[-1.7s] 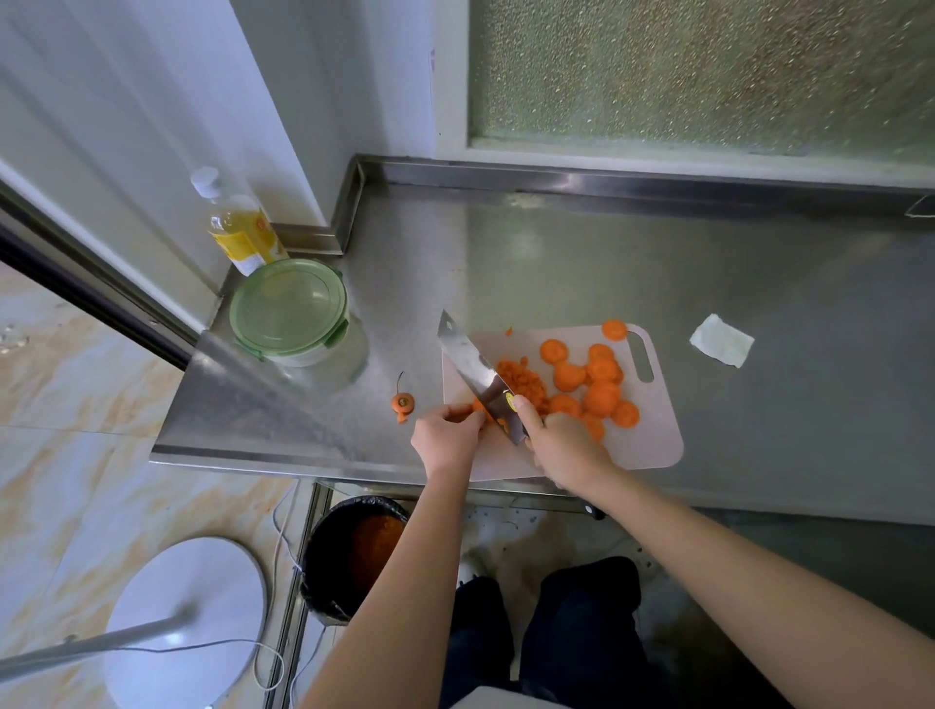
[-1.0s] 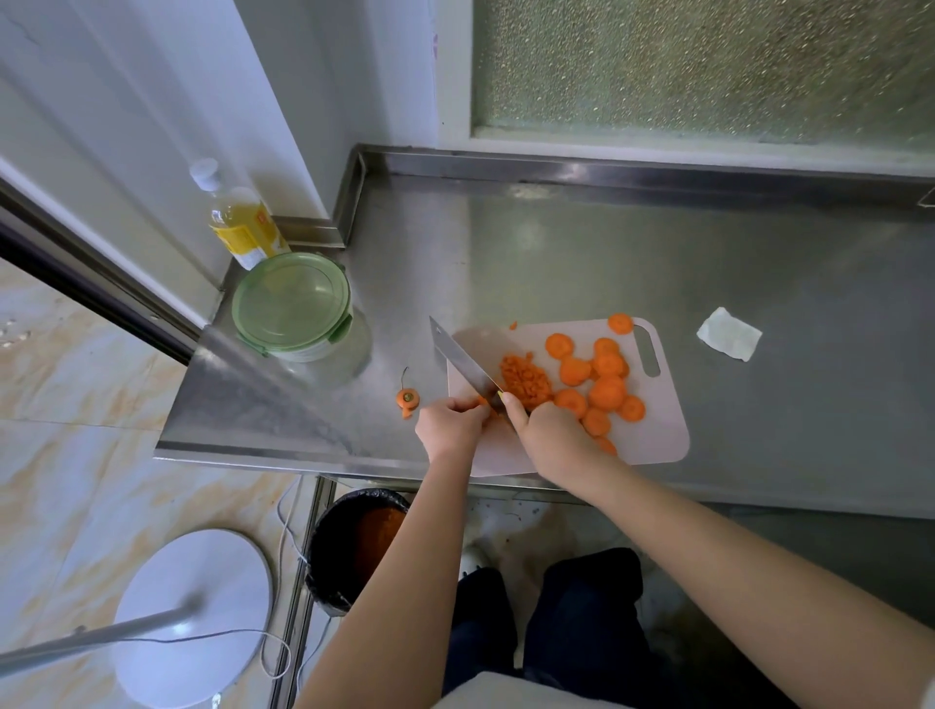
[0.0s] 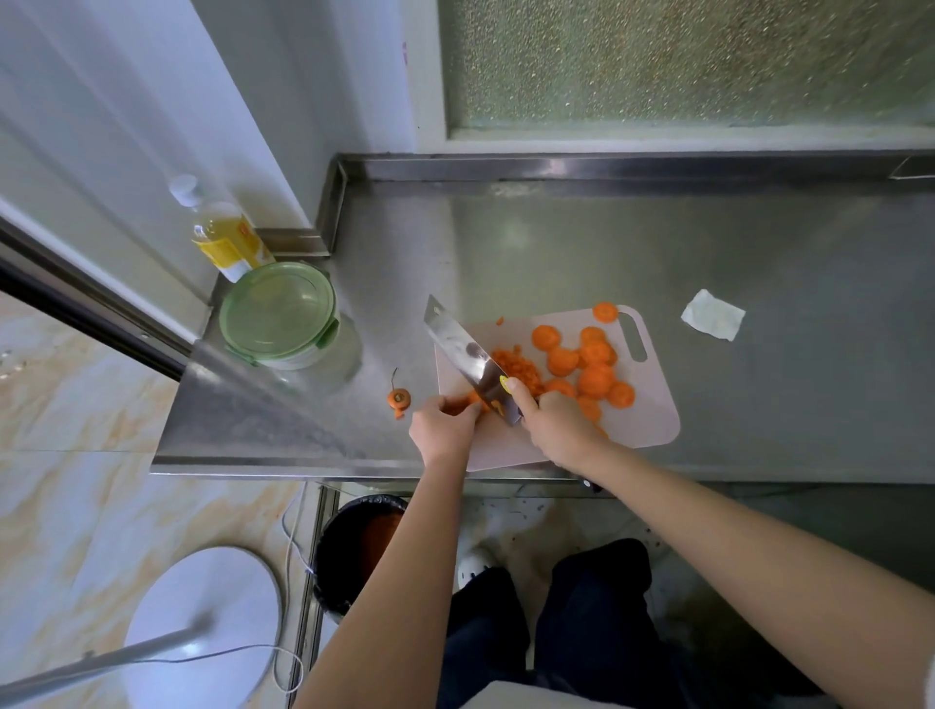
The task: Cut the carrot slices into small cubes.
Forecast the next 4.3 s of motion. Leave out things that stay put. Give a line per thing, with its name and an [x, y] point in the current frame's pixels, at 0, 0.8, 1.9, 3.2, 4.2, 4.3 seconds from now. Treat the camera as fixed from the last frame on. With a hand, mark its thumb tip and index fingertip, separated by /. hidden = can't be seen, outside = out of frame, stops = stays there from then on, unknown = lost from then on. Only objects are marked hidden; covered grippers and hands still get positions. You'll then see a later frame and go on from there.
kitchen knife with black handle: [475, 365] [468, 371] [474, 357] [519, 331] stops
bunch of carrot strips: [479, 402] [478, 405] [477, 400] [497, 375] stops
left hand: [477, 400]/[466, 400] [471, 404]/[467, 400] [473, 408]/[468, 398] [482, 386]/[481, 369] [488, 358]/[480, 350] [490, 356]/[491, 349]
right hand: [508, 378]/[539, 433] [501, 379]/[532, 430] [511, 373]/[527, 432] [549, 354]/[564, 409] [556, 343]/[567, 393] [556, 342]/[566, 393]

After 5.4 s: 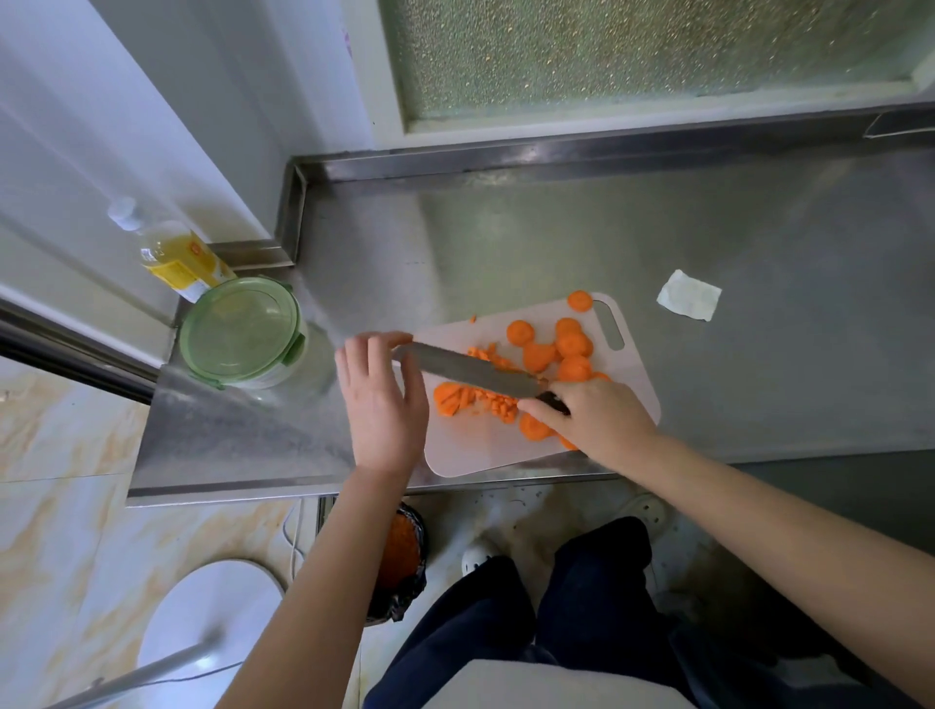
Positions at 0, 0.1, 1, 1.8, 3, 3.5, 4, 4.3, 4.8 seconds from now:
kitchen knife with black handle: [475, 373] [480, 393] [480, 396] [470, 337] [441, 359] [438, 359] [456, 348] [453, 362] [442, 361]
left hand: [397, 353]/[402, 340] [430, 350]/[437, 340] [423, 334]/[433, 327] [429, 383]/[435, 376] [444, 404]/[455, 394] [457, 386]/[456, 385] [446, 401]/[441, 388] [449, 399]/[450, 388] [444, 403]/[450, 395]
right hand: [519, 401]/[553, 408] [513, 420]/[557, 420] [509, 423]/[559, 425] [509, 370]/[531, 407] [476, 385]/[506, 426] [483, 393]/[493, 418] [490, 366]/[513, 423] [485, 375]/[517, 429] [475, 388]/[502, 422]

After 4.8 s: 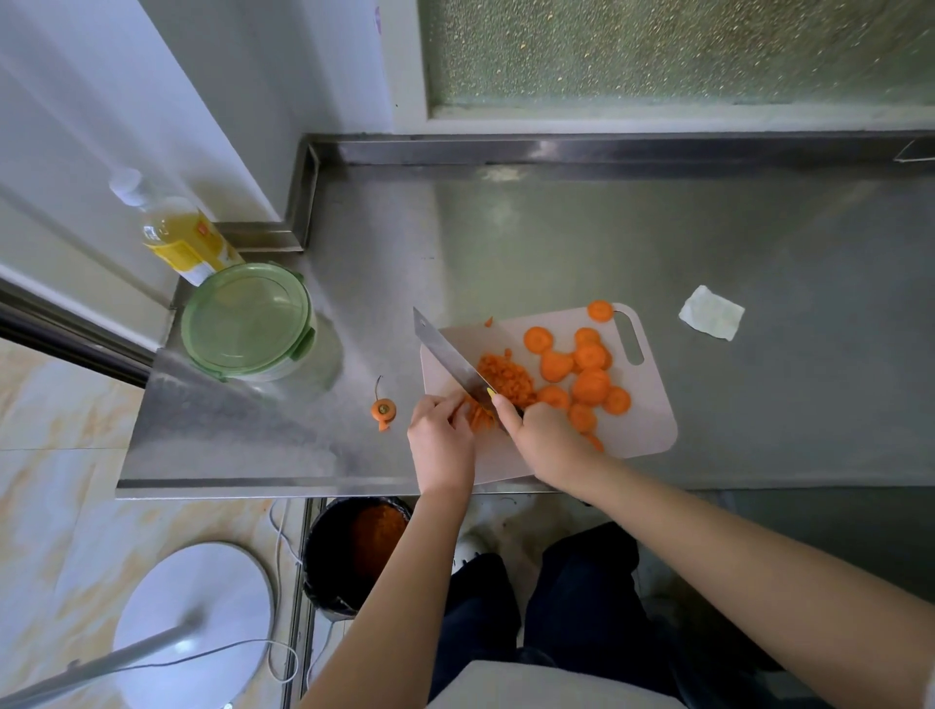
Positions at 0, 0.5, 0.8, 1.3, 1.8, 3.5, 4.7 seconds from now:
right hand: [492, 398]/[519, 435] [494, 385]/[522, 438] [501, 383]/[533, 442] [500, 399]/[528, 460] [484, 406]/[501, 439] [519, 425]/[531, 386] [506, 397]/[534, 456]

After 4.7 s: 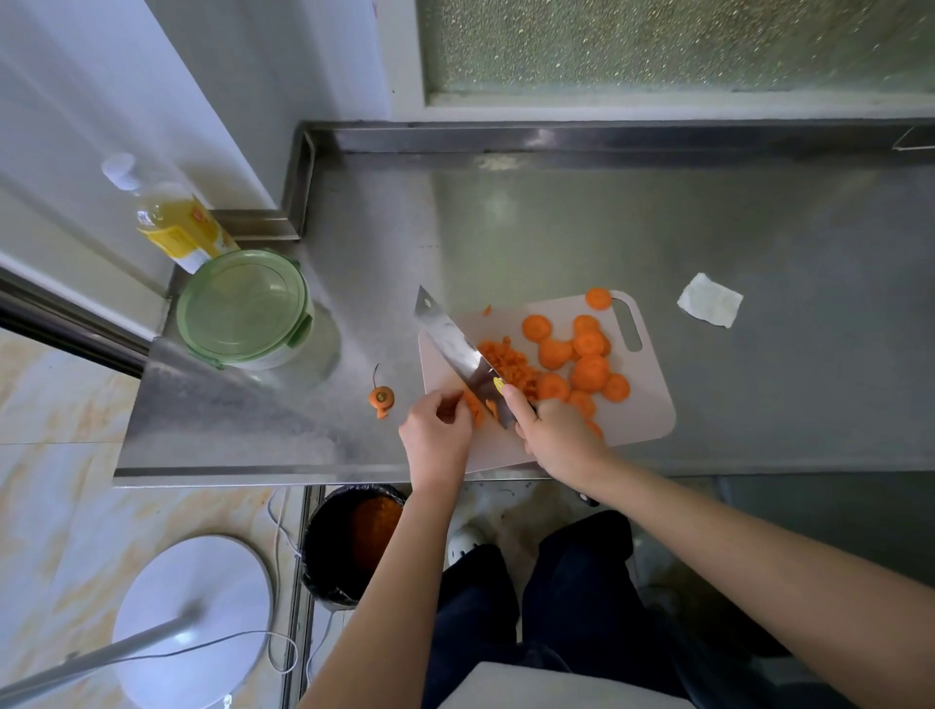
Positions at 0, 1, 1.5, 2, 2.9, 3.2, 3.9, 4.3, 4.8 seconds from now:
kitchen knife with black handle: [466, 360] [445, 355] [453, 354] [454, 358] [437, 360] [436, 353] [444, 353] [439, 370] [448, 354]
right hand: [504, 383]/[532, 441] [479, 391]/[504, 436] [489, 376]/[521, 431] [493, 381]/[524, 440] [477, 391]/[500, 434] [476, 384]/[500, 426] [486, 381]/[516, 437] [478, 391]/[502, 446] [483, 381]/[508, 429]

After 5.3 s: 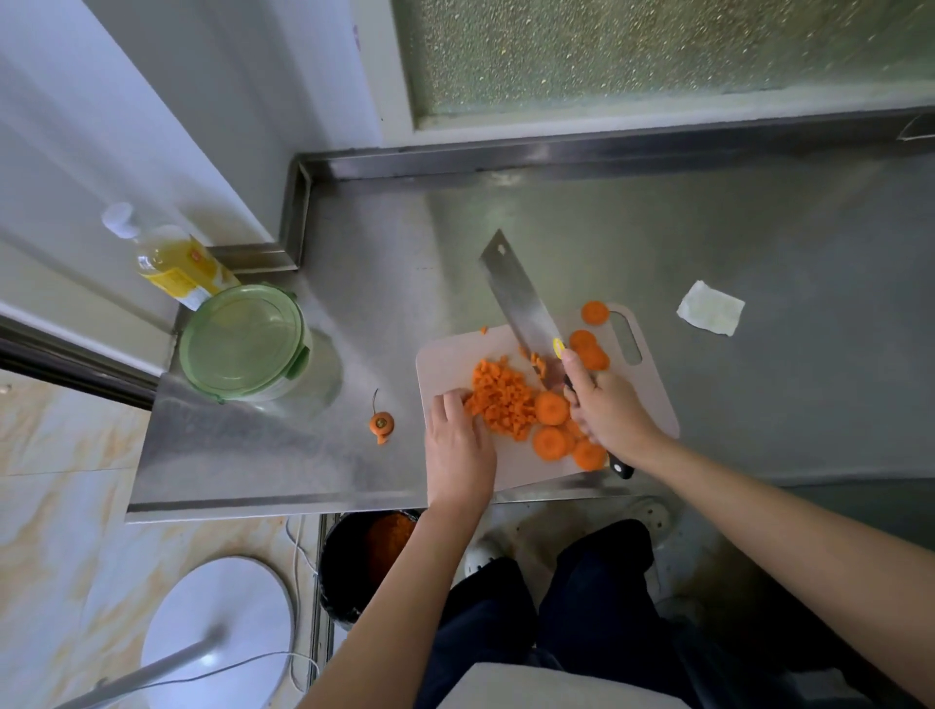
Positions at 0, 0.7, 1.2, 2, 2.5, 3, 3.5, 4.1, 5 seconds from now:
kitchen knife with black handle: [526, 314] [592, 290] [596, 286] [543, 318] [450, 412] [497, 369] [488, 362] [479, 363] [473, 379]
small stack of round carrot slices: [539, 358] [542, 353] [554, 360] [473, 351] [386, 396] [449, 413] [480, 410] [491, 419] [488, 424]
pile of diced carrot: [503, 396] [503, 396] [503, 396] [503, 396] [503, 396] [530, 382] [516, 376] stops
left hand: [474, 413]/[472, 395] [527, 356]/[532, 331] [553, 369]/[555, 344] [474, 349]/[477, 337] [390, 396]/[389, 381] [448, 406]/[441, 401] [467, 409]/[460, 399] [481, 416]/[471, 409] [479, 417]/[467, 411]
right hand: [561, 347]/[572, 401] [625, 327]/[637, 381] [630, 326]/[651, 378] [582, 351]/[602, 408] [479, 451]/[502, 480] [527, 414]/[530, 424] [516, 407]/[535, 444] [517, 386]/[548, 437] [518, 391]/[537, 434]

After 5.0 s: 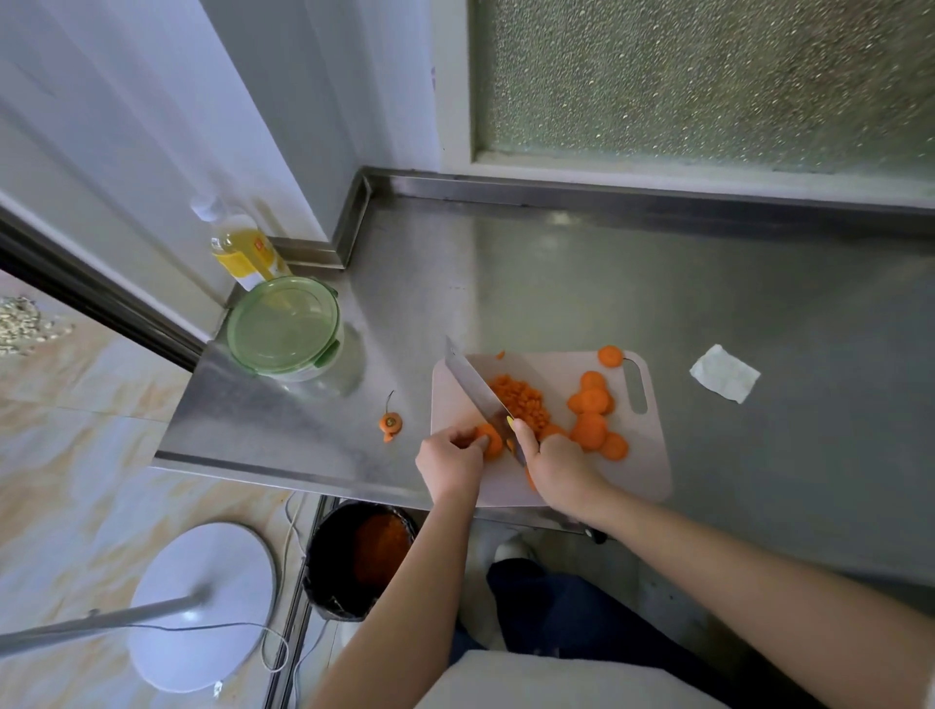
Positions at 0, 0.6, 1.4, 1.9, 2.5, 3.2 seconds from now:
right hand: [521, 417]/[533, 461] [514, 414]/[532, 459] [515, 425]/[526, 457] [519, 434]/[542, 431] [506, 412]/[525, 468] [541, 446]/[542, 402]

